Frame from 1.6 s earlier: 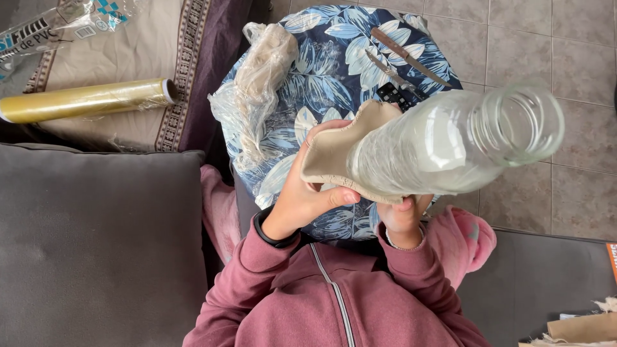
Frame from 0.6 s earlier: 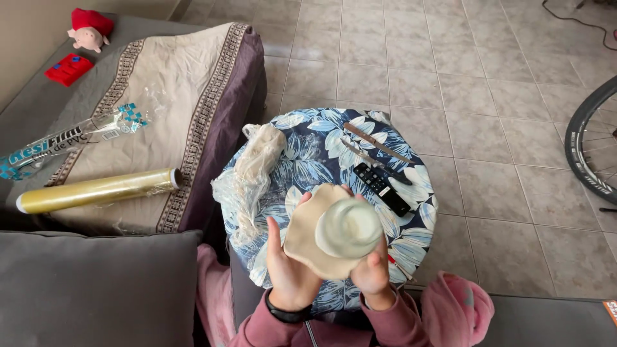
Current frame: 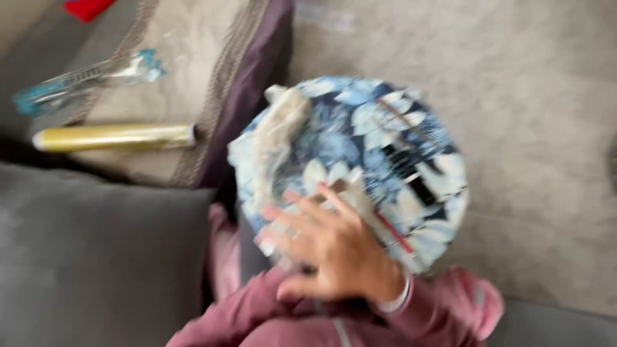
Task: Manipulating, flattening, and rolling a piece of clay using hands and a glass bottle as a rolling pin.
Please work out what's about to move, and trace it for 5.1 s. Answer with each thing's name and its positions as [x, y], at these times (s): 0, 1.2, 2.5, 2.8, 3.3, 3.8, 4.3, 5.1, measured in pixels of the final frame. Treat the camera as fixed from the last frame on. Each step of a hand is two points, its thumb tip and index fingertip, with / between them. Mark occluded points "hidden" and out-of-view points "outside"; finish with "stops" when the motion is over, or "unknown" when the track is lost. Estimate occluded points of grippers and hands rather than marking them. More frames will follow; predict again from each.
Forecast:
piece of beige clay: [357, 200] [351, 222] [348, 236] [348, 240] stops
clear glass bottle: [313, 217] [390, 144] [381, 151] stops
left hand: [305, 186]/[327, 167] [335, 208]/[340, 189] [335, 216]/[335, 194] [336, 217]/[334, 194] [336, 223]/[337, 198] [344, 215]/[345, 199] [344, 213]/[344, 199] [338, 225]/[348, 224]
right hand: [289, 274]/[270, 226] [368, 149]/[396, 107] [351, 209]/[354, 200] [343, 208]/[346, 201] [346, 207]/[344, 204] [360, 214]/[357, 207] [355, 209]/[356, 195] [356, 227]/[356, 220]

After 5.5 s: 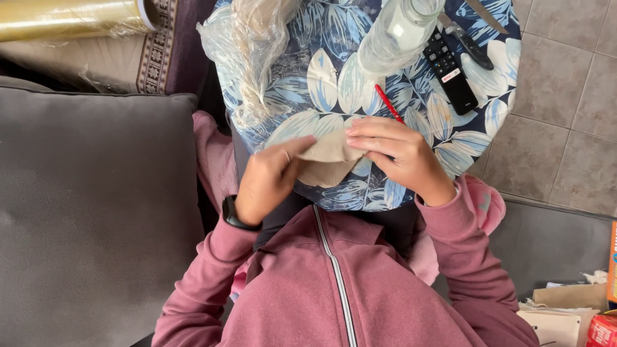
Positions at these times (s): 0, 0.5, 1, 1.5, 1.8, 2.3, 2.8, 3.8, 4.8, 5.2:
piece of beige clay: [330, 157] [338, 149] [329, 159] [341, 135] [337, 137] [336, 149] [331, 151] [339, 176] [329, 143] [322, 125]
left hand: [300, 157]/[310, 136] [312, 200]/[333, 168] [332, 199]/[338, 157] [325, 193]/[331, 151] [347, 176]/[337, 113] [331, 151]/[329, 109] [342, 157]/[339, 114] [342, 188]/[334, 179] [292, 109]/[311, 107] [293, 110]/[303, 103]
right hand: [358, 145]/[348, 139] [388, 140]/[356, 135] [333, 156]/[318, 124] [347, 158]/[333, 123] [341, 141]/[336, 97] [344, 118]/[337, 100] [338, 113]/[342, 122] [348, 150]/[357, 165] [354, 142]/[348, 122] [356, 120]/[353, 95]

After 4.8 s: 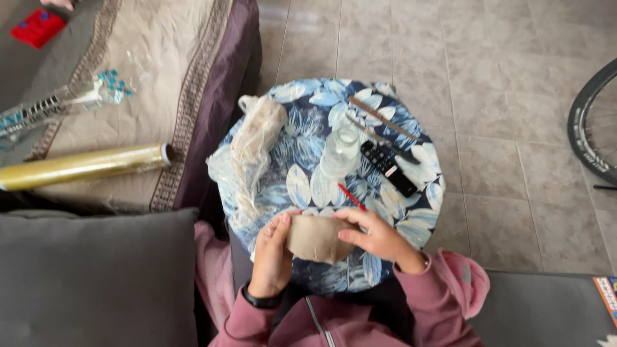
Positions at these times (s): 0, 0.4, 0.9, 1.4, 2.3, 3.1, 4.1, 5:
piece of beige clay: [319, 238] [312, 225] [317, 219] [303, 231] [314, 234] [318, 229] [314, 240] [297, 228]
clear glass bottle: [342, 149] [342, 149] [347, 146] [326, 196] [321, 202] [328, 196] [329, 200] [354, 152]
left hand: [287, 216]/[302, 213] [289, 217]/[296, 211] [288, 226]/[287, 206] [290, 246]/[281, 215] [333, 257]/[299, 212] [317, 228]/[300, 201] [320, 241]/[322, 210] [297, 219]/[296, 203]
right hand: [338, 234]/[331, 220] [337, 218]/[332, 201] [325, 171]/[354, 132] [316, 207]/[327, 193] [305, 207]/[327, 200] [331, 199]/[330, 184] [324, 218]/[327, 181] [334, 166]/[363, 127]

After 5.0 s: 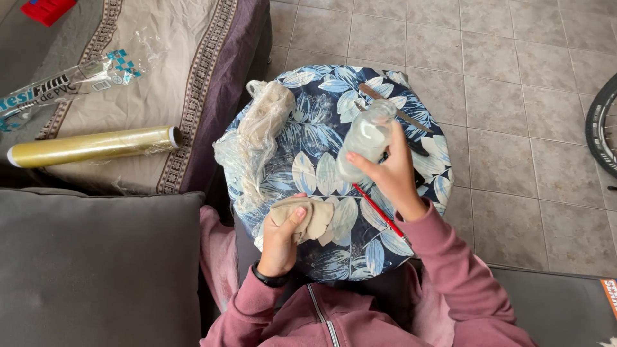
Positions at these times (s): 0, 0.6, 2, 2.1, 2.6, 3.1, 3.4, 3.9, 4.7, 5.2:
piece of beige clay: [304, 218] [323, 226] [328, 243] [323, 248] [311, 242] [348, 219] [379, 215] [317, 219] [335, 213] [334, 210]
clear glass bottle: [365, 142] [347, 142] [351, 138] stops
left hand: [304, 209]/[304, 193] [331, 235]/[326, 202] [305, 234]/[322, 186] [300, 242]/[327, 199] [303, 226]/[328, 230] [331, 253]/[333, 196] [275, 221]/[310, 192] [284, 186]/[320, 177] [295, 205]/[291, 168] [307, 213]/[293, 174]
right hand: [344, 156]/[375, 118] [335, 168]/[367, 115] [347, 273]/[336, 185] [347, 284]/[334, 191] [368, 230]/[348, 178] [370, 188]/[340, 196] [399, 189]/[378, 208] [293, 240]/[304, 196] [327, 217]/[323, 181] [334, 196]/[324, 199]

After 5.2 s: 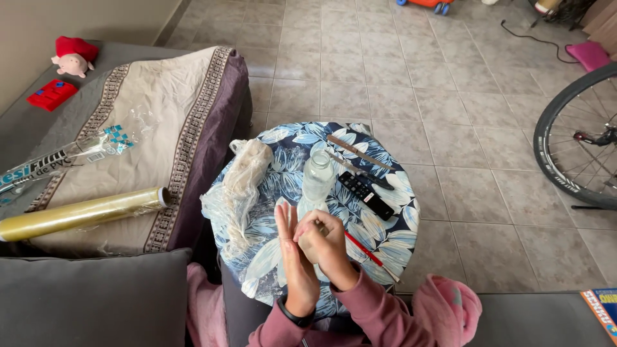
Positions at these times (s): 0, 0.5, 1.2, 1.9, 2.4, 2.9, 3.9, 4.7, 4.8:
piece of beige clay: [312, 239] [311, 254] [325, 256] [333, 253] [325, 233] [304, 231] [332, 244] [303, 252] [306, 247]
left hand: [287, 243]/[273, 210] [327, 247]/[324, 252] [322, 258]/[291, 224] [356, 260]/[353, 249] [305, 241]/[256, 172] [279, 217]/[304, 187] [252, 228]/[288, 209] [303, 241]/[289, 206] [324, 251]/[292, 203]
right hand: [311, 226]/[302, 230] [326, 208]/[290, 197] [323, 249]/[315, 253] [344, 190]/[303, 190] [334, 224]/[324, 213] [307, 229]/[289, 197] [331, 221]/[323, 232] [318, 227]/[288, 225] [321, 228]/[294, 222]

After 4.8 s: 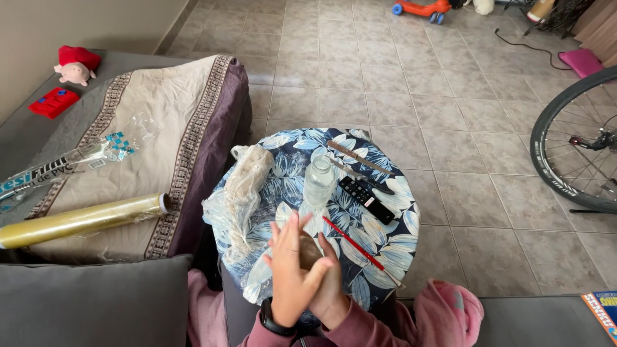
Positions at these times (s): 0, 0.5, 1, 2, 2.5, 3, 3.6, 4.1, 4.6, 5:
piece of beige clay: [308, 255] [346, 250] [318, 273] [296, 287] [322, 270] [327, 275] [313, 279] [320, 272] [334, 248] [293, 261]
left hand: [328, 259]/[295, 211] [265, 261]/[268, 228] [304, 257]/[307, 224] [261, 283]/[259, 211] [306, 294]/[324, 238] [321, 258]/[320, 207] [298, 256]/[304, 214] [336, 264]/[343, 261] [266, 265]/[278, 225] [272, 236]/[288, 238]
right hand: [323, 235]/[296, 229] [348, 230]/[349, 239] [325, 250]/[308, 208] [318, 311]/[330, 254] [331, 267]/[315, 244] [341, 275]/[339, 219] [317, 309]/[315, 257] [339, 266]/[349, 231] [344, 221]/[333, 236] [323, 222]/[318, 191]

